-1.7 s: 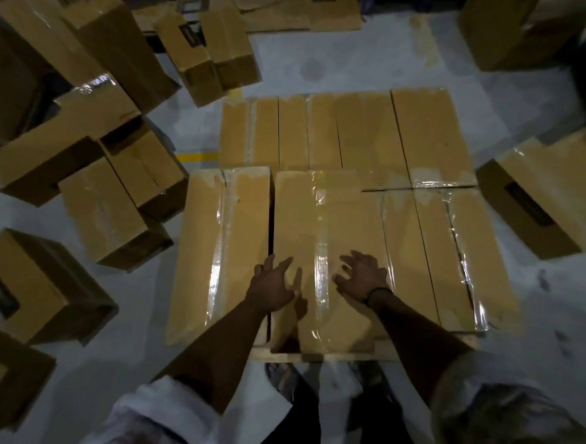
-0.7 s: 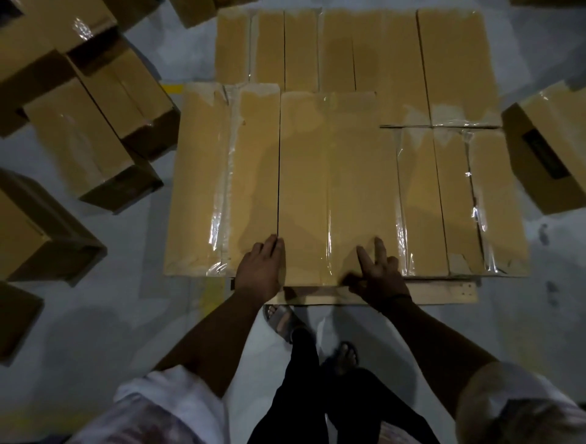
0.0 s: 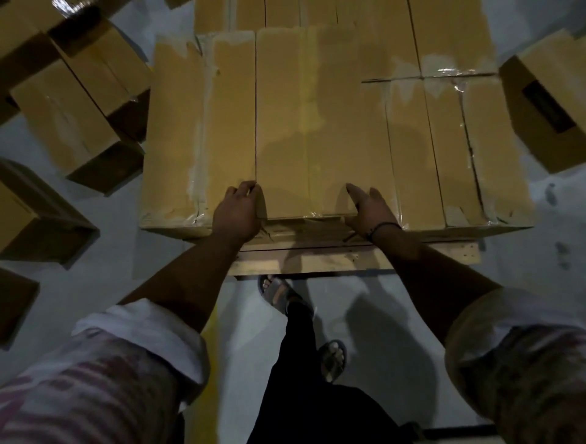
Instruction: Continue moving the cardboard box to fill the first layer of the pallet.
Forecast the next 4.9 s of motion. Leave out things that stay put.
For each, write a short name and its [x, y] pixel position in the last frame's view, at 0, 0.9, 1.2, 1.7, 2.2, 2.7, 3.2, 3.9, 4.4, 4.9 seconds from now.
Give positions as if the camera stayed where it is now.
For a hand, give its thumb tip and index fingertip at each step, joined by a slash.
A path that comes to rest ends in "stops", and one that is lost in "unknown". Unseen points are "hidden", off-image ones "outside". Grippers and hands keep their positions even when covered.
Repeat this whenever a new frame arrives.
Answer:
left hand: [259, 226]/[255, 188] [282, 154]/[259, 124] [284, 120]/[260, 92] [287, 118]/[259, 85] [288, 118]/[259, 86] [293, 120]/[262, 89] [294, 121]/[263, 86] [294, 124]/[261, 92] [297, 181]/[265, 153] [262, 189]/[256, 182]
right hand: [344, 221]/[350, 185] [324, 142]/[350, 117] [321, 115]/[349, 92] [256, 55]/[270, 28] [241, 52]/[255, 25] [243, 52]/[257, 29] [285, 81]/[298, 60] [346, 115]/[366, 108] [358, 178]/[372, 159] [365, 193]/[372, 179]

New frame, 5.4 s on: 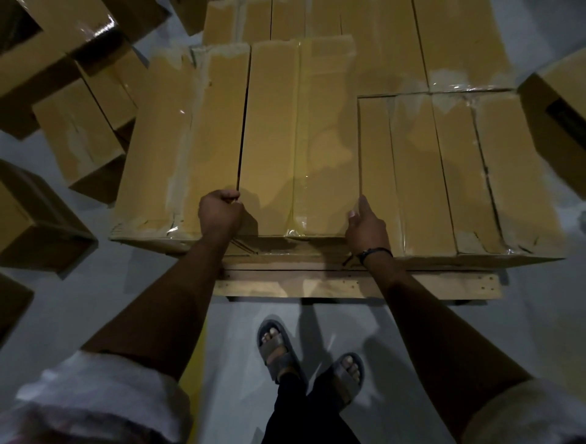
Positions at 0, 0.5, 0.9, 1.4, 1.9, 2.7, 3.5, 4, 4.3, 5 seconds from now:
cardboard box with clear tape and torn patch: [559, 119] [559, 119] [559, 119] [559, 119] [559, 119] [559, 119] [559, 119] [559, 119] [574, 131] outside
left hand: [237, 204]/[237, 195] [234, 207]/[235, 194] [275, 200]/[275, 181] [486, 201]/[470, 187] outside outside outside outside outside outside
right hand: [355, 211]/[362, 195] [352, 213]/[361, 194] [352, 165]/[371, 142] outside outside outside outside outside outside outside

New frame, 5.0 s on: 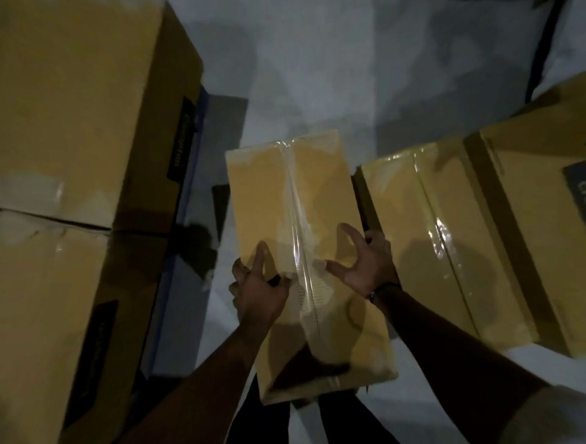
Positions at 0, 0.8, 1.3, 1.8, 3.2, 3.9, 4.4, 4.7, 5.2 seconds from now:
cardboard box with clear tape and torn patch: [305, 261] hidden hidden hidden outside outside outside outside outside

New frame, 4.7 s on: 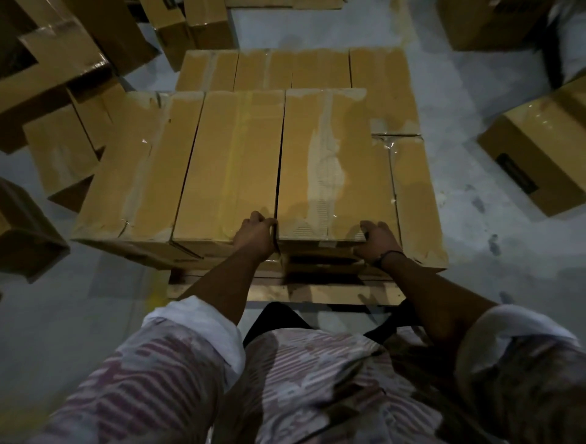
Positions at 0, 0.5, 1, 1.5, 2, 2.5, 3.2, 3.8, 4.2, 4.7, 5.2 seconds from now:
cardboard box with clear tape and torn patch: [324, 165] [325, 165] [324, 166] [325, 170] [325, 176] [324, 174] [324, 173] [323, 168] [331, 161] [338, 163] [338, 163]
left hand: [270, 245]/[273, 219] [275, 237]/[275, 223] [278, 242]/[274, 235] [281, 225]/[272, 208] [296, 190]/[280, 170] [300, 193]/[280, 172] [302, 194]/[280, 173] [295, 221]/[278, 202] [303, 229]/[282, 208] [458, 193]/[417, 164] outside
right hand: [353, 253]/[363, 224] [352, 251]/[365, 225] [348, 256]/[361, 231] [348, 242]/[370, 214] [353, 178]/[380, 178] [348, 185]/[373, 171] [350, 198]/[371, 180] [367, 228]/[382, 217] [374, 228]/[388, 216] [510, 206]/[528, 183] outside

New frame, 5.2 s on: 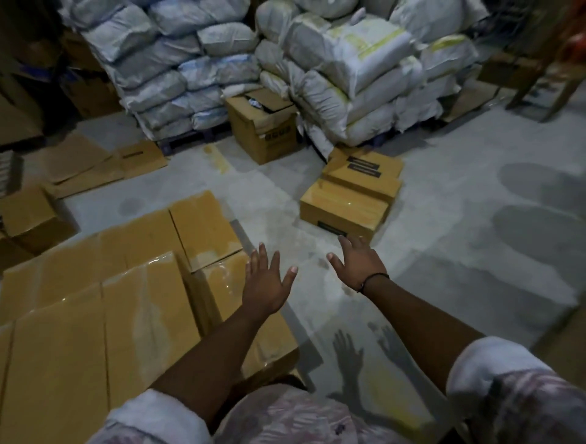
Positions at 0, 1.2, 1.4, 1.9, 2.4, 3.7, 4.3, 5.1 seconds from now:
cardboard box with yellow tape: [342, 211] [342, 211] [342, 211] [342, 211] [338, 211] [340, 213] [337, 211] [323, 180]
left hand: [296, 265]/[278, 248] [348, 162]/[336, 166] [351, 161]/[338, 167] [355, 177]/[345, 192] [351, 201]/[336, 201] [339, 208]/[326, 208] [338, 200]/[320, 201] [336, 152]/[309, 161]
right hand: [332, 252]/[344, 235] [371, 149]/[376, 147] [371, 146]/[375, 146] [361, 174]/[361, 174] [350, 195]/[351, 191] [344, 194]/[349, 195] [341, 194]/[339, 182] [336, 151]/[325, 144]

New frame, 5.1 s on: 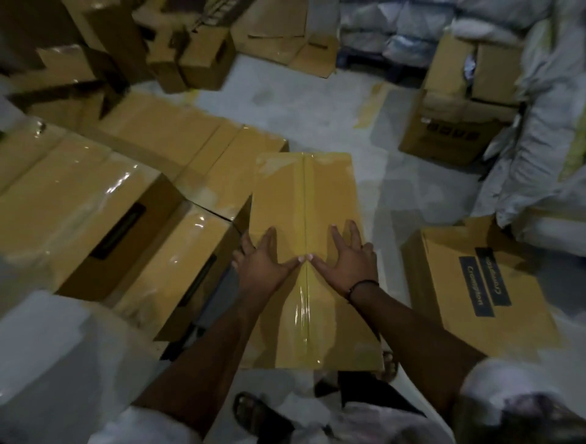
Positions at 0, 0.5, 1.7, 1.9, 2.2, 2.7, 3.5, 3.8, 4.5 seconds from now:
cardboard box with yellow tape: [308, 256] [170, 264] [132, 233] [132, 237] [141, 245] [142, 246] [134, 250] [138, 251] [147, 250]
left hand: [304, 255]/[269, 227] [134, 268]/[110, 235] [83, 230]/[97, 202] [70, 250]/[91, 222] [46, 278]/[67, 256] [62, 288]/[72, 278] [54, 289]/[59, 288] [59, 282]/[77, 263] [73, 253]/[91, 248]
right hand: [309, 254]/[334, 224] [127, 270]/[174, 237] [95, 230]/[130, 217] [105, 245]/[142, 237] [99, 278]/[141, 273] [101, 303]/[137, 297] [89, 311]/[125, 304] [111, 298]/[145, 299] [122, 269]/[158, 279]

